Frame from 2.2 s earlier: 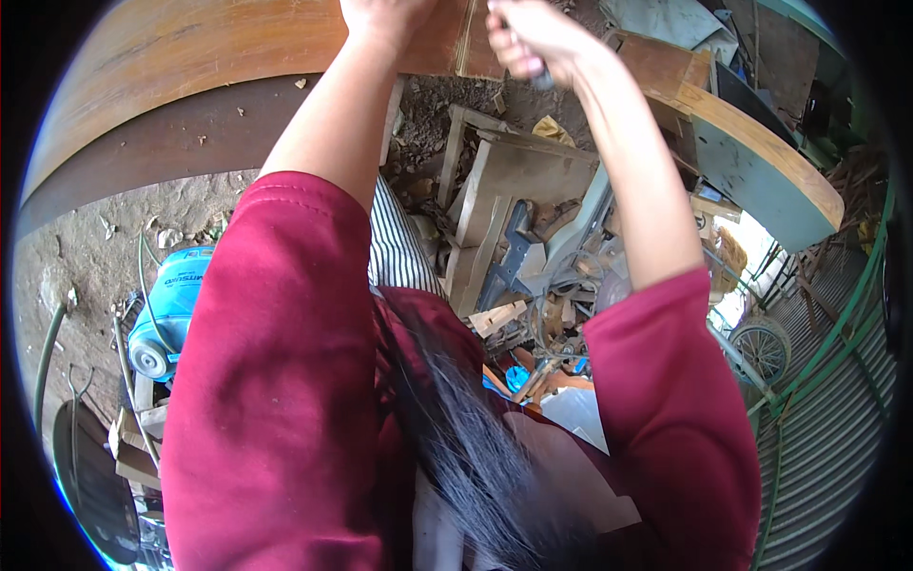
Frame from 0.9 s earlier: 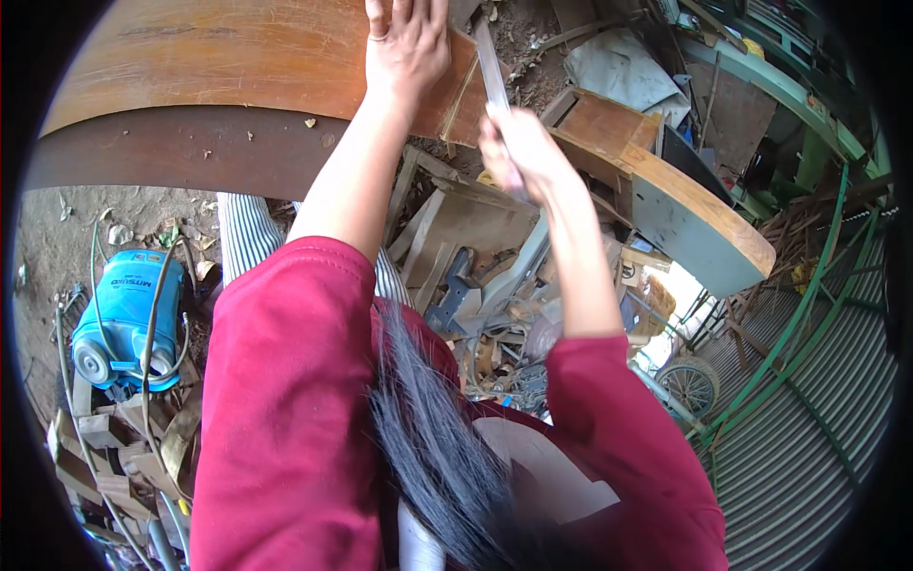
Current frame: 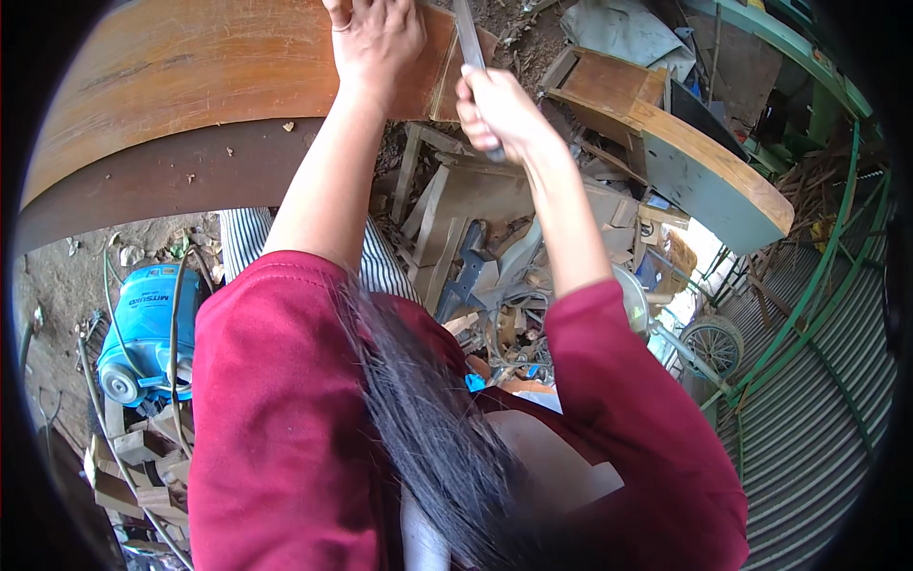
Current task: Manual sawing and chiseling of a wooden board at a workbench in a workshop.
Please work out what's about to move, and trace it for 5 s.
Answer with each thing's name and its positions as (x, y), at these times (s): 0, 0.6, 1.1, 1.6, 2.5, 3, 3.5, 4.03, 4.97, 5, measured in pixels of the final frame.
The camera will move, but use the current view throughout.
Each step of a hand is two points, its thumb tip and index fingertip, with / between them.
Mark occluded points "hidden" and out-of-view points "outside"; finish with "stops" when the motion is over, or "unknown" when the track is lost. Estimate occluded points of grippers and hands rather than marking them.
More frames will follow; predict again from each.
flat metal hand saw blade: (471, 46) (479, 76) (446, 64) (550, 68) (437, 57) (439, 58) (440, 58) (453, 48) (463, 34) (462, 33)
left hand: outside outside outside outside (388, 1)/outside stops
right hand: (469, 74)/(467, 103) (477, 128)/(473, 153) (440, 138)/(427, 166) (500, 110)/(481, 127) (429, 98)/(418, 117) (430, 98)/(422, 118) (431, 96)/(426, 113) (447, 76)/(442, 95) (461, 55)/(449, 76) (460, 55)/(448, 76)

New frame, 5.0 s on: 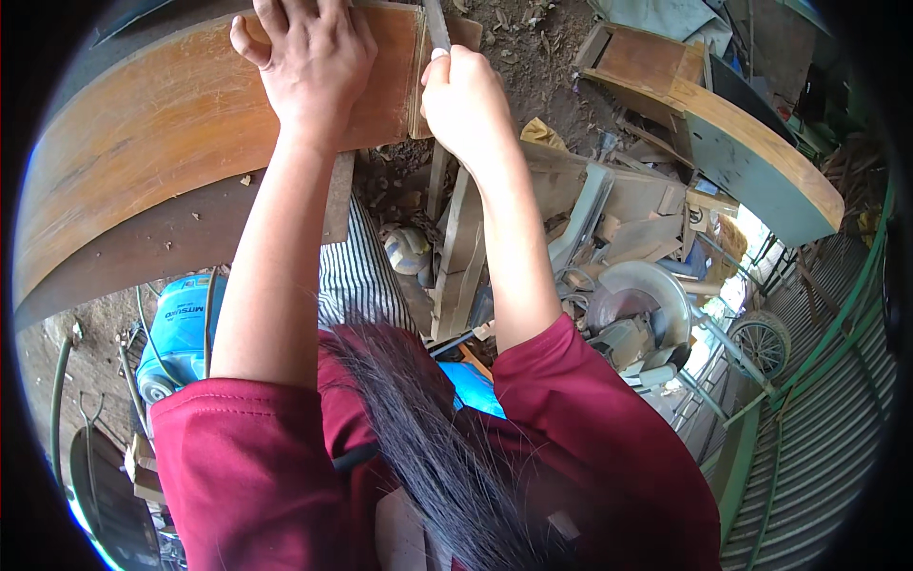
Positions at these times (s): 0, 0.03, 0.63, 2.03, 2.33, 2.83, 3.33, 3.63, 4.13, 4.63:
flat metal hand saw blade: (438, 29) (437, 28) (429, 31) (422, 36) (432, 34) (428, 41) (425, 74) (419, 56) (392, 63) (398, 95)
right hand: (439, 54)/(433, 80) (437, 55)/(432, 80) (430, 51)/(424, 78) (425, 51)/(421, 77) (431, 59)/(425, 85) (417, 78)/(417, 104) (427, 152)/(428, 163) (416, 154)/(419, 163) (390, 169)/(393, 177) (394, 179)/(394, 194)

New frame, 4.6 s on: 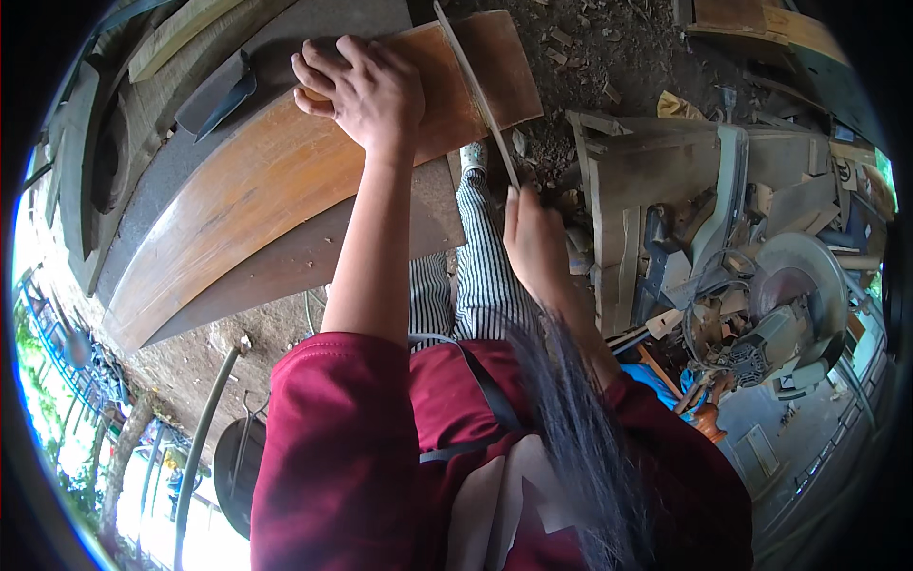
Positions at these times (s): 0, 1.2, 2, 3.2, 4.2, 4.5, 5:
flat metal hand saw blade: (484, 107) (491, 123) (487, 110) (544, 142) (483, 93) (475, 81) (477, 86)
left hand: (377, 48)/(351, 48) (374, 37)/(345, 30) (376, 35)/(348, 29) (453, 35)/(417, 22) (397, 54)/(369, 39) (396, 57)/(371, 39) (394, 58)/(368, 47)
right hand: (504, 184)/(510, 197) (500, 191)/(505, 204) (491, 169)/(497, 185) (561, 196)/(552, 199) (478, 158)/(492, 161) (483, 158)/(492, 170) (479, 156)/(486, 160)

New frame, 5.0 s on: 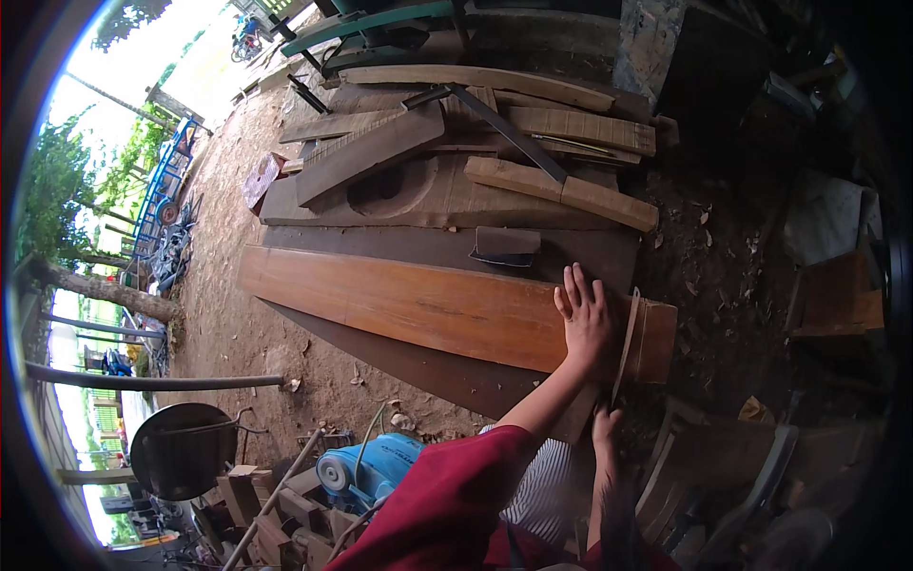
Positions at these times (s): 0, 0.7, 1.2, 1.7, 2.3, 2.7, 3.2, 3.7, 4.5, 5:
flat metal hand saw blade: (626, 347) (637, 340) (638, 332) (643, 341) (626, 380) (612, 407) (596, 395) (630, 458) (633, 325) (633, 329)
left hand: (601, 303)/(592, 285) (604, 294)/(592, 283) (600, 293)/(589, 284) (600, 295)/(592, 288) (603, 288)/(594, 282) (603, 287)/(594, 281) (594, 278)/(581, 267) (601, 278)/(584, 267) (600, 280)/(586, 273) (600, 283)/(586, 275)
right hand: (601, 397)/(602, 402) (604, 392)/(599, 401) (612, 388)/(608, 398) (612, 382)/(607, 384) (611, 412)/(608, 414) (596, 428)/(589, 441) (592, 438)/(590, 442) (583, 485)/(581, 487) (620, 381)/(618, 396) (620, 371)/(617, 387)

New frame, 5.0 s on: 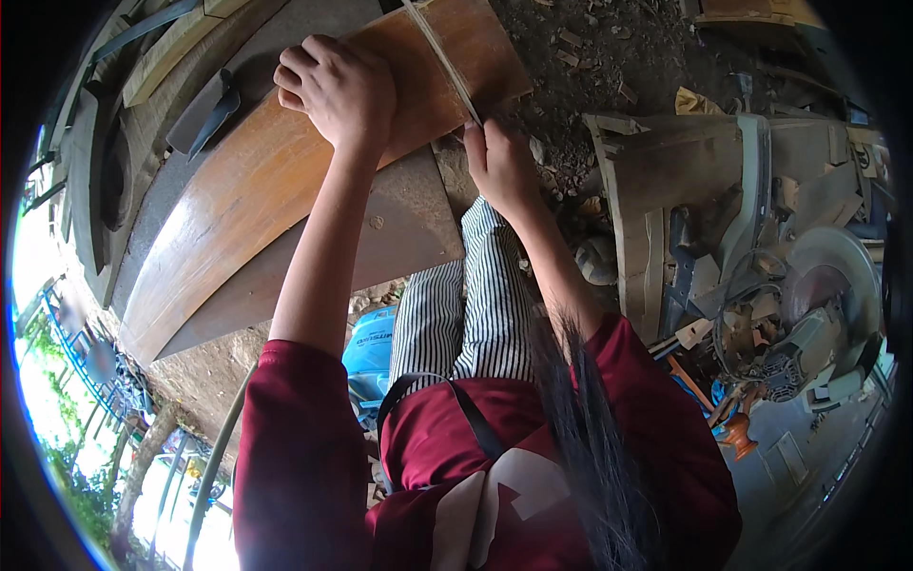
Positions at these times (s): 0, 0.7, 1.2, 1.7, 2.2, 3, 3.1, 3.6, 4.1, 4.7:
flat metal hand saw blade: (445, 64) (557, 211) (484, 86) (470, 75) (463, 71) (513, 121) (484, 104) (474, 89) (476, 79) (471, 80)
right hand: (465, 126)/(479, 146) (538, 262)/(538, 263) (502, 177)/(506, 194) (478, 137)/(490, 158) (466, 125)/(478, 149) (516, 205)/(512, 218) (497, 176)/(498, 192) (495, 166)/(503, 185) (504, 171)/(512, 191) (497, 167)/(511, 195)

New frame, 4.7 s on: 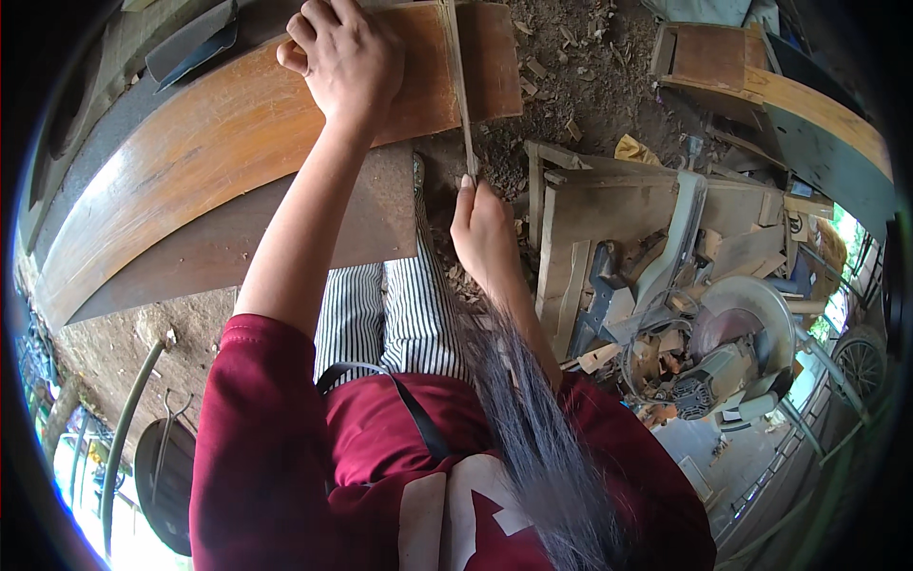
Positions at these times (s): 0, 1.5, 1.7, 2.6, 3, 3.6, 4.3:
flat metal hand saw blade: (461, 89) (440, 56) (441, 55) (448, 45) (457, 69) (469, 64) (457, 29)
right hand: (463, 176)/(466, 205) (449, 142)/(450, 169) (452, 143)/(454, 169) (454, 139)/(459, 163) (470, 151)/(472, 182) (497, 174)/(502, 108) (477, 135)/(487, 63)

